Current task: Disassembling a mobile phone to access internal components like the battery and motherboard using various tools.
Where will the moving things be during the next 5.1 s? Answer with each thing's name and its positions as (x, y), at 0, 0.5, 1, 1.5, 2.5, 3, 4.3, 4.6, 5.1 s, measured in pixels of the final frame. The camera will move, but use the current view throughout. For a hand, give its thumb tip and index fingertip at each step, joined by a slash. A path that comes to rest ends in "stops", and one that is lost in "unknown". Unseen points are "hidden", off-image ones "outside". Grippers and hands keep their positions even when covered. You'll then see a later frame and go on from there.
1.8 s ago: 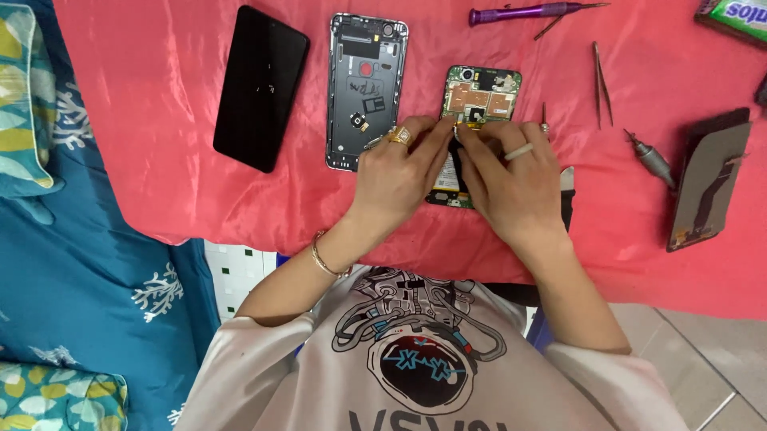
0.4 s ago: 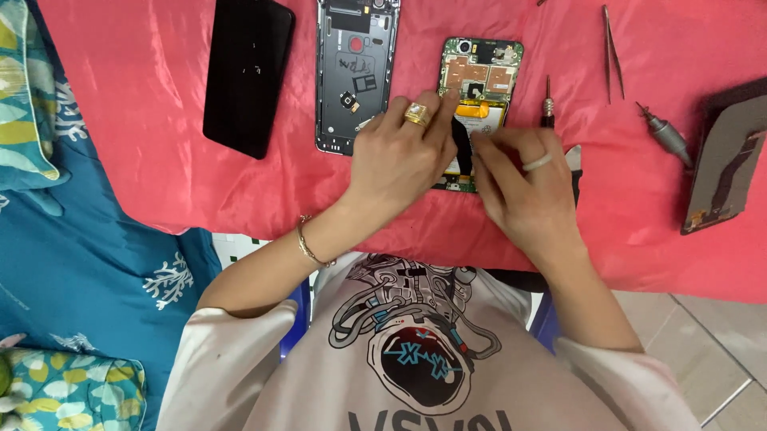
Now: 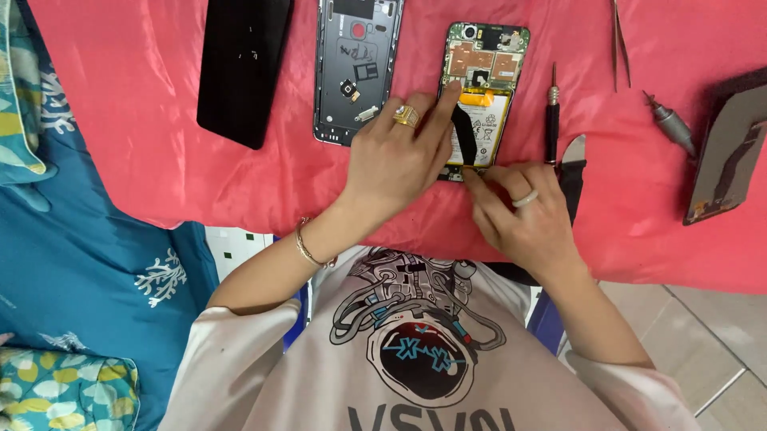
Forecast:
small fingerprint sensor module: (349, 90) (349, 90) (349, 90) (349, 90) (349, 90) (349, 90) hidden hidden (455, 153)
left hand: (442, 119)/(452, 78) (448, 138)/(457, 108) (466, 183)/(479, 169) (465, 182)/(480, 165) (467, 175)/(483, 161) (465, 180)/(482, 161) (359, 100)/(359, 87) (354, 97)/(361, 88) (438, 161)/(443, 147)
right hand: (477, 185)/(467, 168) (478, 186)/(468, 171) (497, 189)/(484, 172) (495, 183)/(483, 169) (499, 180)/(491, 169) (497, 179)/(493, 170) (481, 140)/(483, 114) (482, 142)/(479, 118) (481, 176)/(479, 156)

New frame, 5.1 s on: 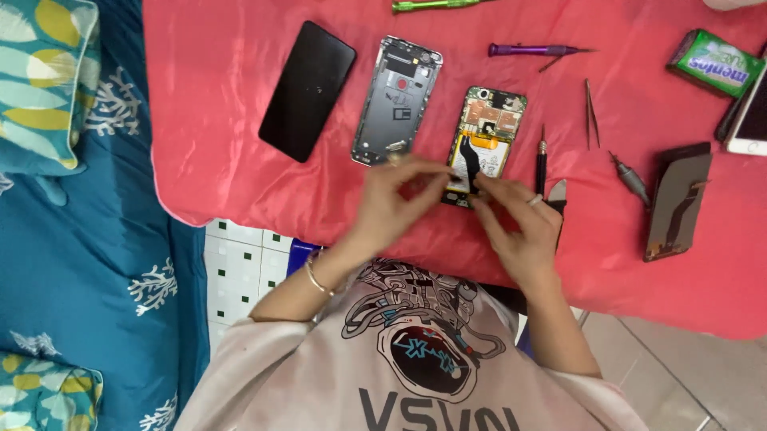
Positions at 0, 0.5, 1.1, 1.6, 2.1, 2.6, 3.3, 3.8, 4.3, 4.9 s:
small fingerprint sensor module: (457, 180) (478, 194) (522, 115) (537, 125) stops
left hand: (444, 183)/(449, 172) (472, 192)/(479, 183) (462, 169)/(464, 144) (449, 146)/(453, 125) (463, 141)/(466, 114) (462, 152)/(461, 122) (455, 153)/(457, 126) (452, 164)/(456, 130) (454, 165)/(463, 132) (469, 150)/(455, 129)
right hand: (476, 201)/(476, 183) (484, 197)/(488, 187) (531, 124)/(534, 106) (546, 136)/(553, 118) (493, 170)/(501, 149) (478, 190)/(498, 154) (466, 202)/(500, 157) (462, 204)/(500, 159) (461, 204)/(498, 163) (461, 196)/(496, 160)

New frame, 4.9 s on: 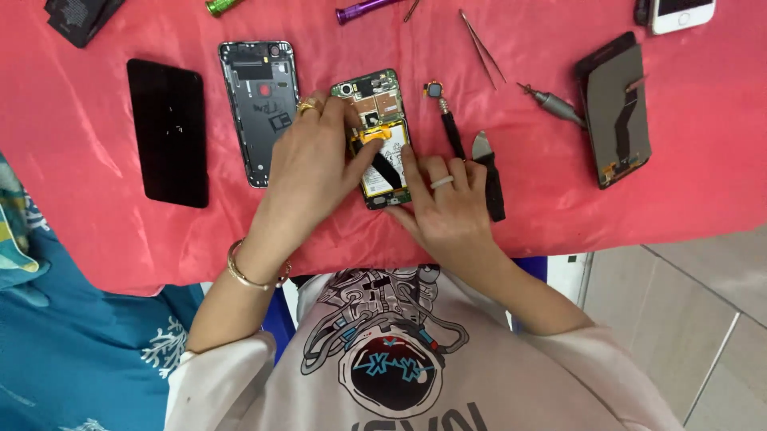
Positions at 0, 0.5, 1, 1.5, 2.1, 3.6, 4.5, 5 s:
phone frame with motherboard: (376, 139) (376, 139) (376, 139) (376, 139) (376, 139) (376, 139) (372, 160) (366, 180)
white battery with yellow edges: (381, 159) (386, 162) (386, 160) (389, 170) (394, 166) stops
black-handled pry knife: (489, 172) (489, 172) (489, 172) (486, 172) (483, 172) (459, 162) (450, 161) (453, 166)
left hand: (375, 142)/(353, 124) (372, 151)/(356, 133) (366, 174)/(353, 136) (372, 176)/(363, 136) (382, 174)/(371, 161) (389, 193)/(386, 178) (391, 195)/(367, 162) (397, 176)/(350, 130)
right hand: (380, 195)/(401, 147) (385, 183)/(407, 135) (398, 172)/(401, 126) (403, 142)/(402, 126) (465, 166)/(472, 131) (477, 176)/(465, 141) (455, 169)/(446, 145) (443, 175)/(433, 147)

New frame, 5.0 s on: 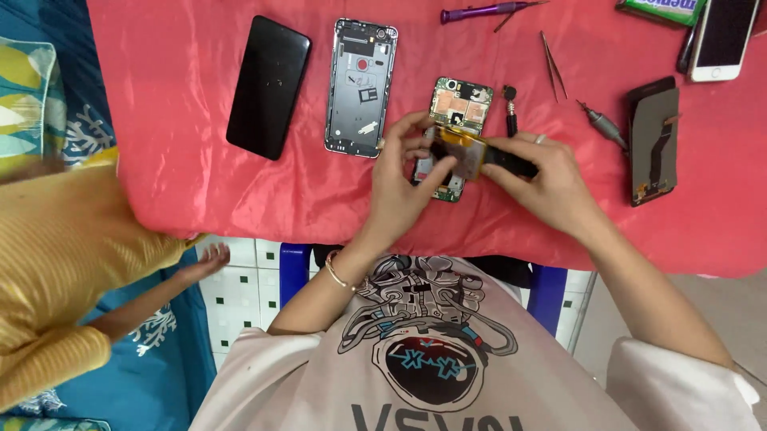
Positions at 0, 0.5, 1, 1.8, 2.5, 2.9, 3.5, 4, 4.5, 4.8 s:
phone frame with motherboard: (452, 139) (462, 153) (462, 153) (425, 135) (437, 144) (437, 147) (451, 149) stops
white battery with yellow edges: (453, 156) (474, 142) (408, 60) (399, 79) stops
black-handled pry knife: (503, 159) (518, 131) (567, 171) stops
black flex ribbon cable: (441, 158) (441, 158) (441, 158) (441, 158) (441, 158) (441, 158) (441, 159) (450, 147) (439, 139) (441, 138)
left hand: (455, 159)/(424, 111) (476, 140)/(481, 119) (410, 34)/(405, 12) (411, 193)/(414, 184) (410, 199)/(420, 192) (412, 200)/(419, 194) (418, 206)/(425, 198) (417, 208)/(425, 197) (434, 182)/(430, 158) (431, 152)/(426, 131)
right hand: (490, 169)/(485, 144) (510, 151)/(515, 124) (559, 195)/(574, 170) (448, 190)/(436, 195) (453, 191)/(441, 194) (452, 195)/(446, 199) (446, 193)/(453, 205) (456, 189)/(445, 185) (477, 145)/(456, 121) (472, 138)/(465, 126)

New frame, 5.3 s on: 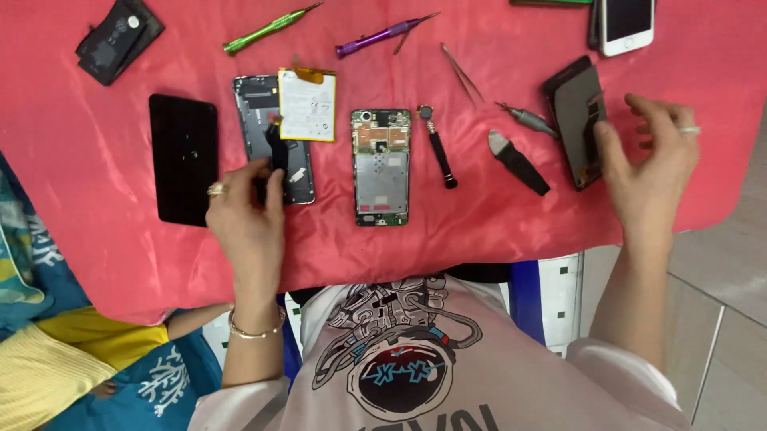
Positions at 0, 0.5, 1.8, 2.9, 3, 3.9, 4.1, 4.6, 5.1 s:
phone frame with motherboard: (381, 168) (381, 168) (381, 168) (379, 159) (376, 162) (335, 170) (329, 189) (317, 196) (334, 215)
black flex ribbon cable: (278, 152) (253, 150) stops
display panel with flex cable: (578, 122) (591, 118) (454, 143) (520, 109) (525, 113) (509, 124) (512, 126) (497, 129) (529, 132)
left hand: (276, 175)/(263, 163) (420, 195)/(399, 158) (454, 163)/(453, 147) (413, 190)/(360, 131) (401, 193)/(358, 136) (355, 241)/(334, 162) (362, 259)/(328, 174) (360, 270)/(314, 141) (384, 267)/(316, 157)
right hand: (601, 127)/(626, 99) (561, 164)/(631, 97) (469, 179)/(452, 159) (478, 154)/(489, 124) (481, 150)/(490, 125) (464, 181)/(465, 134) (462, 181)/(468, 137) (484, 182)/(468, 124) (462, 188)/(475, 137)

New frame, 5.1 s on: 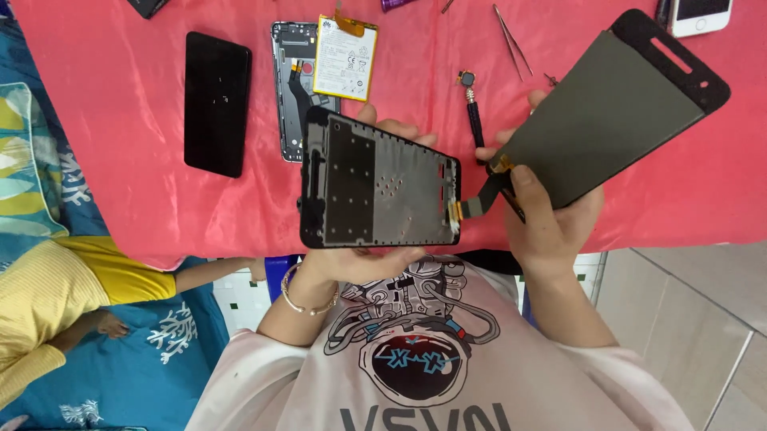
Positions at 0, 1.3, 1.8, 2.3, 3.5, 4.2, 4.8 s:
phone frame with motherboard: (381, 182) (393, 199) (432, 178) (482, 120) (438, 145) (477, 134) (450, 158)
display panel with flex cable: (609, 116) (633, 164) (566, 132) (550, 108) (449, 147) hidden hidden
left hand: (424, 245)/(371, 114) (446, 260)/(399, 145) (454, 243)/(428, 127) (484, 197)/(425, 78) (447, 176)/(433, 76) (472, 158)/(441, 39) (460, 167)/(454, 123)
right hand: (519, 172)/(543, 116) (534, 171)/(603, 125) (499, 183)/(529, 125) (539, 161)/(500, 131) (445, 210)/(453, 137) (479, 179)/(468, 158) (462, 193)/(459, 184)

